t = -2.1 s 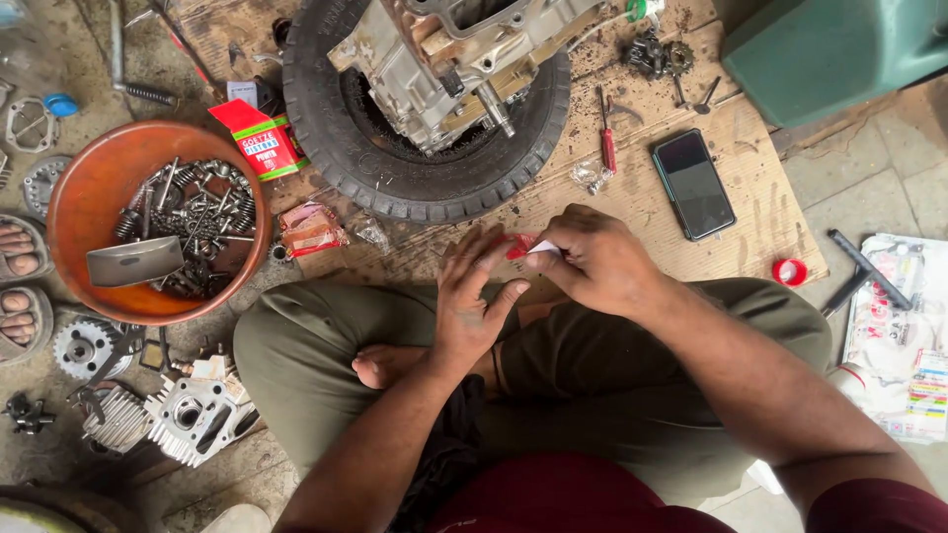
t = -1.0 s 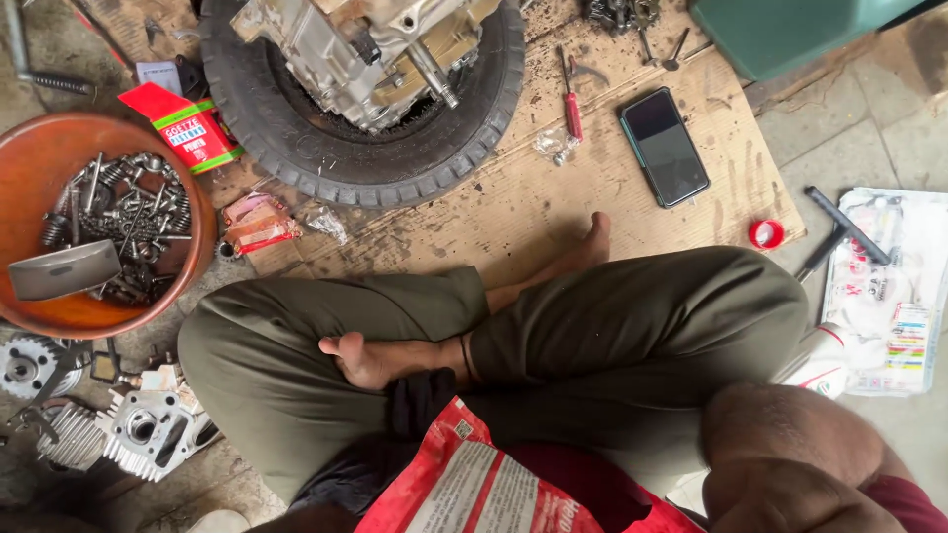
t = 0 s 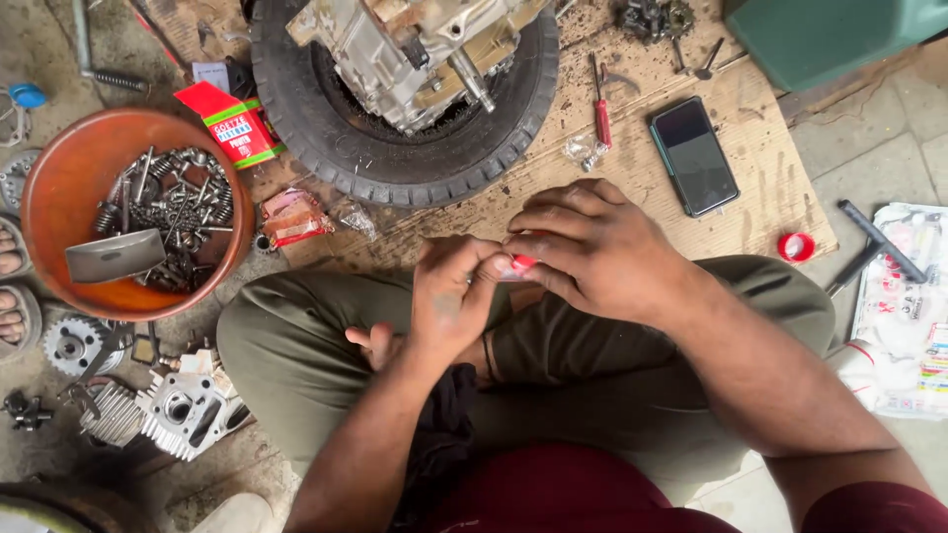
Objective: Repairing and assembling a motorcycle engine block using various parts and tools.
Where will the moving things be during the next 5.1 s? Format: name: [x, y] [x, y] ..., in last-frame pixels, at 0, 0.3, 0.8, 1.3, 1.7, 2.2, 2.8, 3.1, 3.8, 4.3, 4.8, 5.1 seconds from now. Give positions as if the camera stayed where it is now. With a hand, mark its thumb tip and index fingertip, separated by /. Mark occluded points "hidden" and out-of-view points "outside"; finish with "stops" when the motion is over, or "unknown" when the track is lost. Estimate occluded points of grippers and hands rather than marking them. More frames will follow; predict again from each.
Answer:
red and white plastic parts packet: [517, 266] [478, 253] [451, 199] [473, 202] [476, 238] [500, 237] [542, 235] [559, 234] [528, 237] [532, 257] [529, 255] [515, 265]
torn pink plastic strip: hidden hidden [651, 254] [520, 250] stops
left hand: [514, 259]/[507, 264] [471, 221]/[477, 226] [386, 196]/[397, 196] [427, 207]/[429, 210] [446, 210]/[445, 214] [468, 204]/[463, 169] [554, 260]/[545, 217] [544, 267]/[523, 247] [497, 280]/[517, 280] [529, 271]/[534, 265] [506, 250]/[499, 230] [471, 237]/[514, 229]
right hand: [533, 277]/[517, 250] [528, 301]/[521, 297] [621, 226]/[610, 215] [556, 211]/[540, 178] [516, 242]/[488, 207] [566, 283]/[546, 275] [561, 240]/[551, 228] [614, 225]/[596, 215] [572, 259]/[566, 245] [553, 284]/[534, 251] [533, 267]/[539, 251] [553, 263]/[545, 256]

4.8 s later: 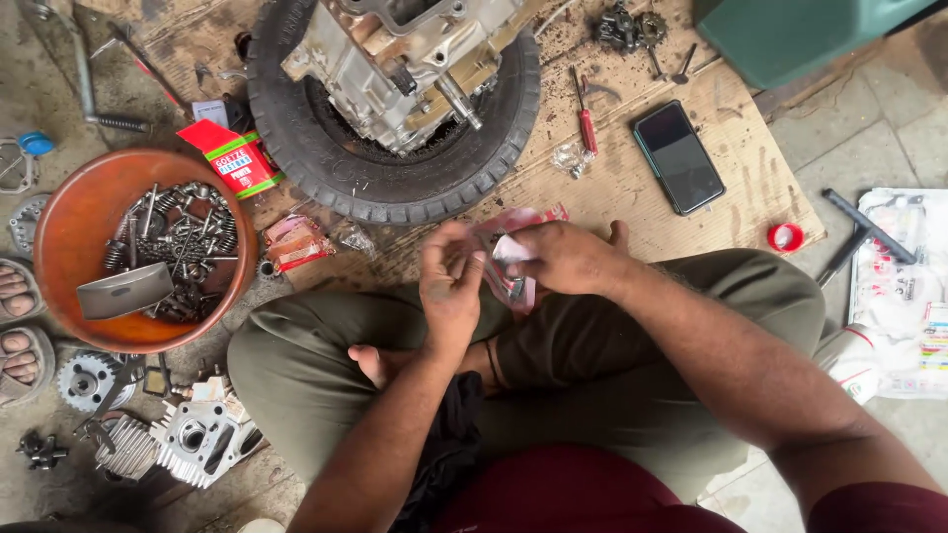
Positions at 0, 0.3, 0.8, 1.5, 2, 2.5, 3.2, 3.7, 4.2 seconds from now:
red and white plastic parts packet: [508, 261] [496, 272] [484, 243] [493, 205] [428, 230] [467, 210] outside [890, 154] [784, 94]
left hand: [485, 258]/[476, 240] [451, 249]/[492, 238] [447, 230]/[454, 222] [438, 239]/[443, 209] [364, 208]/[367, 207] [433, 237]/[421, 203] [446, 255]/[445, 233] [465, 252]/[463, 227] [457, 256]/[450, 232]
right hand: [513, 271]/[518, 256] [530, 265]/[523, 260] [507, 187]/[492, 214] [547, 196]/[551, 196] [513, 159]/[514, 175] [503, 196]/[503, 179] outside [881, 183]/[875, 179] [772, 111]/[760, 133]

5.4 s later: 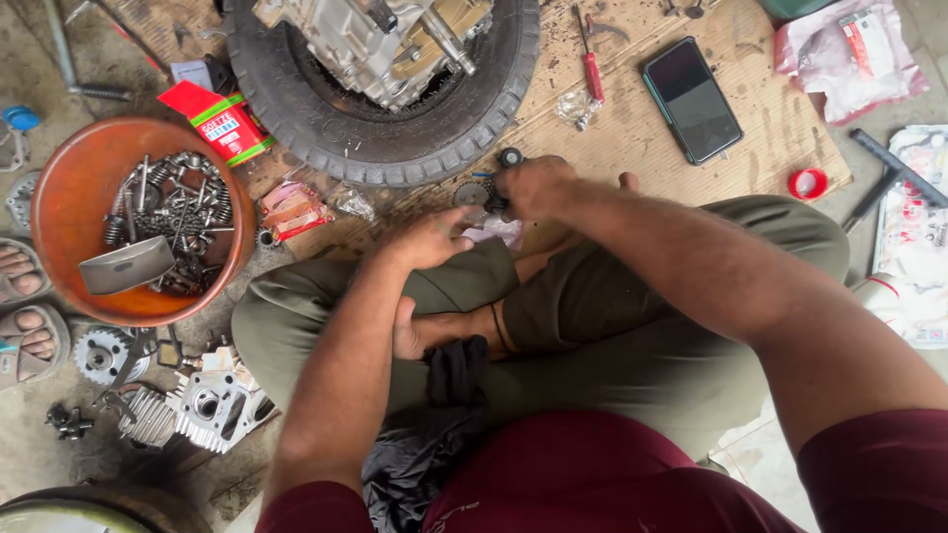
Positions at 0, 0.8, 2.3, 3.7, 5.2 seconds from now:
large black guide roller: [559, 175] [559, 175] [559, 163] [473, 189] [570, 172]
small black wheel with metal hub: [498, 197] [549, 135] [537, 118] stops
curved grey metal tray: [126, 266] [126, 266] [126, 266] [126, 266] [105, 239]
left hand: [469, 244]/[474, 204] [459, 240]/[443, 233] [449, 229]/[435, 214] [488, 191]/[480, 172] [120, 252]/[114, 240]
right hand: [509, 213]/[506, 191] [574, 119]/[577, 112] [551, 161]/[555, 137] [496, 195]/[484, 166] [589, 173]/[581, 155]

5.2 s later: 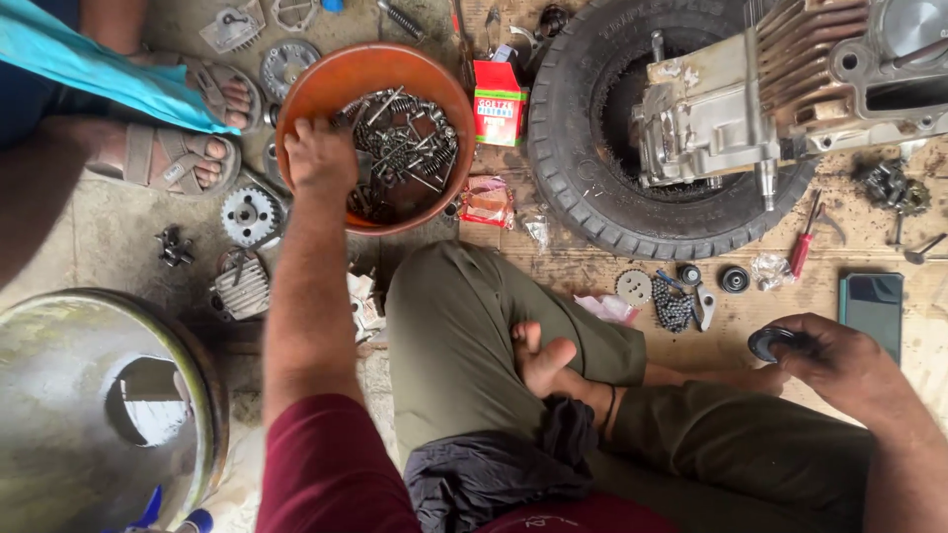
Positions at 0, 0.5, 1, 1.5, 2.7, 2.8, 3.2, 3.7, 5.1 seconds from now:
large black guide roller: [772, 343] [766, 339] [767, 336] [766, 333] [765, 334] [769, 336] [759, 345] [758, 334] [757, 359]
curved grey metal tray: [341, 141] [334, 134] [301, 94] [305, 101] [317, 98] [318, 96] [320, 95] [320, 84] [361, 120]
left hand: [339, 156]/[339, 144] [308, 128]/[300, 106] [274, 102]/[264, 85] [277, 108]/[266, 95] [291, 114]/[287, 89] [295, 112]/[286, 84] [291, 100]/[291, 90] [296, 95]/[296, 68] [344, 137]/[337, 115]
right hand: [779, 352]/[775, 332] [773, 349]/[775, 331] [774, 343]/[776, 326] [767, 340]/[774, 324] [770, 342]/[768, 321] [775, 344]/[773, 322] [759, 353]/[762, 337] [763, 343]/[755, 324] [755, 362]/[758, 353]

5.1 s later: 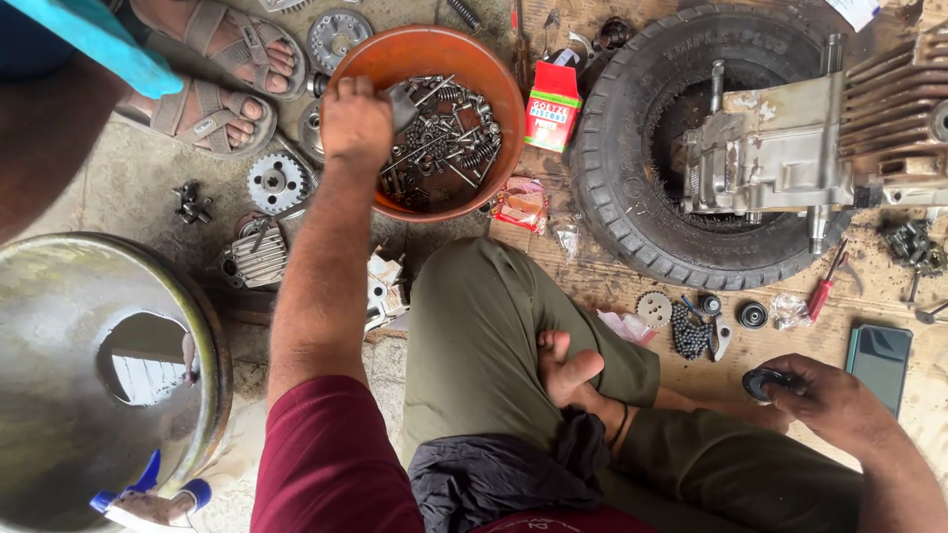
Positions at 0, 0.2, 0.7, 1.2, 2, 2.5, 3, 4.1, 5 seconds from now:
large black guide roller: [766, 383] [758, 383] [761, 381] [773, 384] [788, 385] [757, 368] [760, 371] [760, 370] [765, 381]
curved grey metal tray: [394, 108] [381, 123] [381, 123] [381, 123] [390, 110] [371, 113] [379, 115] [413, 87] [413, 87]
left hand: [375, 124]/[370, 100] [435, 137]/[442, 119] [466, 144]/[465, 138] [456, 145]/[463, 144] [428, 107]/[421, 88] [412, 120]/[405, 102] [405, 118]/[401, 107] [468, 128]/[448, 135] [460, 107]/[448, 112]
right hand: [764, 387]/[767, 378] [757, 385]/[758, 377] [759, 389]/[762, 376] [775, 396]/[769, 377] [786, 399]/[786, 374] [766, 388]/[762, 362] [760, 377]/[762, 360] [756, 374]/[755, 361] [768, 393]/[769, 374]

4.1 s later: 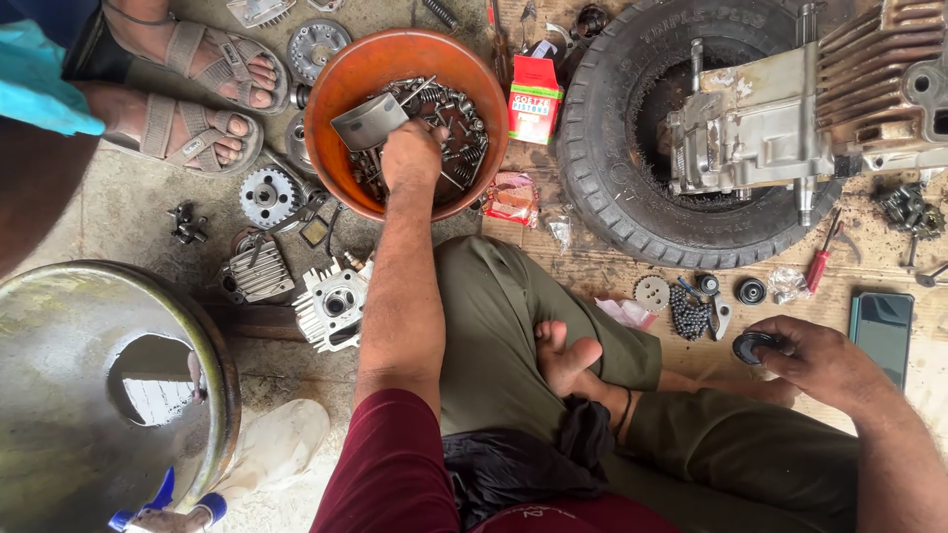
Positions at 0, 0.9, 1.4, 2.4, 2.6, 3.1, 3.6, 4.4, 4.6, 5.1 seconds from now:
large black guide roller: [755, 346] [760, 358] [780, 341] [787, 313] [765, 308] [789, 313] [778, 316] [762, 292] [770, 264] [807, 181]
small metal roller pin: hidden hidden hidden [728, 293] [734, 299] [788, 333] [761, 321] hidden hidden hidden
left hand: [447, 130]/[428, 138] [440, 110]/[429, 115] [442, 114]/[426, 104] [726, 303]/[732, 283] [732, 302]/[733, 288] [784, 337]/[790, 328] [758, 326]/[764, 302] [745, 297]/[747, 280] [759, 272]/[763, 249] [774, 206]/[791, 175]
right hand: [752, 351]/[751, 338] [764, 370]/[764, 350] [789, 353]/[777, 323] [797, 308]/[786, 286] [773, 315]/[769, 287] [784, 323]/[784, 295] [789, 336]/[790, 313] [765, 317]/[783, 288] [768, 279]/[783, 263] [796, 187]/[820, 181]

